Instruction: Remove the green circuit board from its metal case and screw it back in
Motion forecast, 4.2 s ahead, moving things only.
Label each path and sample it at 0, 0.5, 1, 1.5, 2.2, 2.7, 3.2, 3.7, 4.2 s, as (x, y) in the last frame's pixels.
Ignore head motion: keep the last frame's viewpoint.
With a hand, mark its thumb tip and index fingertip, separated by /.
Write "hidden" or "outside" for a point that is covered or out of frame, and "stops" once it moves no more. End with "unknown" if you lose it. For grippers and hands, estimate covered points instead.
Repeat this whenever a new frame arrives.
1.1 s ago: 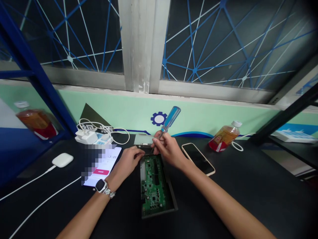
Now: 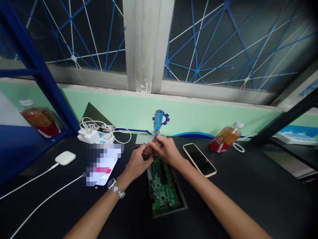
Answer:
right hand: (150, 144)/(154, 147) (151, 146)/(149, 140) (152, 143)/(152, 146) (151, 143)/(154, 142) (153, 142)/(156, 145) (154, 142)/(150, 140) (154, 142)/(154, 145) stops

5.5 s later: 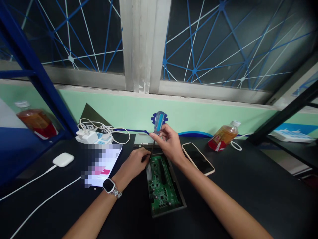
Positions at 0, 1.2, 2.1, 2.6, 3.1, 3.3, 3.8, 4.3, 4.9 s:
blue-handled screwdriver: (157, 131) (188, 149) (182, 153) (180, 139) (168, 135) (168, 136) (167, 136) (163, 133) (151, 130)
metal case with green circuit board: (163, 184) (156, 190) (152, 186) stops
left hand: (148, 156)/(154, 156) (148, 169)/(141, 173) (131, 162)/(132, 163) (141, 159)/(145, 159) (142, 162)/(149, 149) (142, 162)/(149, 150) (141, 162)/(149, 151) (140, 160)/(149, 151) (143, 156)/(147, 153)
right hand: (152, 134)/(160, 135) (184, 148)/(189, 146) (178, 153)/(181, 152) (172, 139)/(179, 137) (161, 138)/(165, 134) (160, 138)/(165, 134) (160, 138)/(164, 135) (156, 137)/(159, 134) (146, 133)/(149, 125)

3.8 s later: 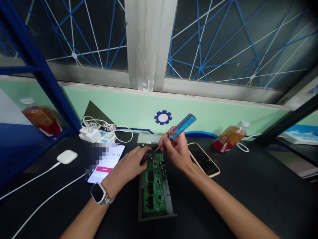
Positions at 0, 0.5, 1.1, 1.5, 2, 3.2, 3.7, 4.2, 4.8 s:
blue-handled screwdriver: (172, 135) (168, 133) (156, 129) (153, 130) (149, 130) stops
left hand: (144, 162)/(152, 150) (143, 160)/(153, 150) (146, 155)/(150, 152) (146, 155)/(150, 155) (150, 151)/(150, 148) stops
right hand: (165, 138)/(169, 135) (160, 136)/(164, 133) (150, 132)/(153, 124) (148, 135)/(153, 132) (145, 136)/(151, 136) (143, 142)/(149, 144) (147, 145)/(143, 140) (143, 142)/(147, 144) (144, 143)/(145, 139)

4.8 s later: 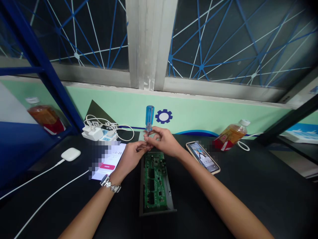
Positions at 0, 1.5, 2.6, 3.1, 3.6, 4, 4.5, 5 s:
blue-handled screwdriver: (149, 128) (145, 129) (154, 129) (159, 129) (188, 138) (190, 148) (193, 149) (195, 148)
left hand: (150, 148)/(152, 148) (151, 146)/(152, 149) (151, 150)/(154, 149) (136, 155)/(138, 154) (125, 163)/(127, 165) (133, 160)/(135, 160) (152, 150)/(151, 148) (151, 150)/(151, 148)
right hand: (145, 140)/(146, 137) (147, 137)/(146, 138) (149, 131)/(159, 133) (154, 130)/(161, 131) (187, 135)/(187, 138) (183, 145)/(189, 145) (188, 146)/(191, 147) (189, 146)/(192, 148)

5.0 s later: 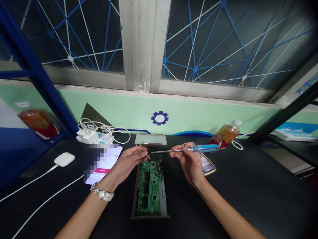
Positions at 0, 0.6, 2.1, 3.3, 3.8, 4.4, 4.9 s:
blue-handled screwdriver: (189, 149) (177, 127) (163, 131) stops
left hand: (147, 152)/(147, 151) (149, 152)/(150, 151) (163, 149)/(166, 152) (166, 152)/(162, 147) (163, 150)/(165, 153) (165, 150)/(162, 151) (162, 149)/(166, 151)
right hand: (184, 148)/(187, 149) (170, 130)/(171, 135) (162, 141)/(157, 142) (159, 141)/(163, 143) (161, 142)/(157, 140) (158, 140)/(164, 143) (159, 141)/(161, 144)

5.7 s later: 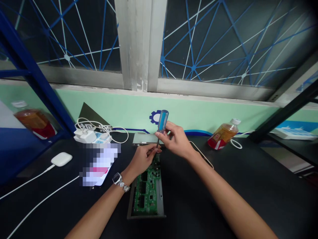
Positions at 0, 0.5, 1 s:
blue-handled screwdriver: (160, 131) (171, 125) (183, 185)
metal case with green circuit board: (147, 185) (148, 185) (150, 179)
left hand: (159, 149)/(163, 149) (148, 155)/(148, 152) (140, 170)/(134, 171)
right hand: (158, 134)/(162, 136) (168, 127)/(170, 130) (175, 170)/(183, 177)

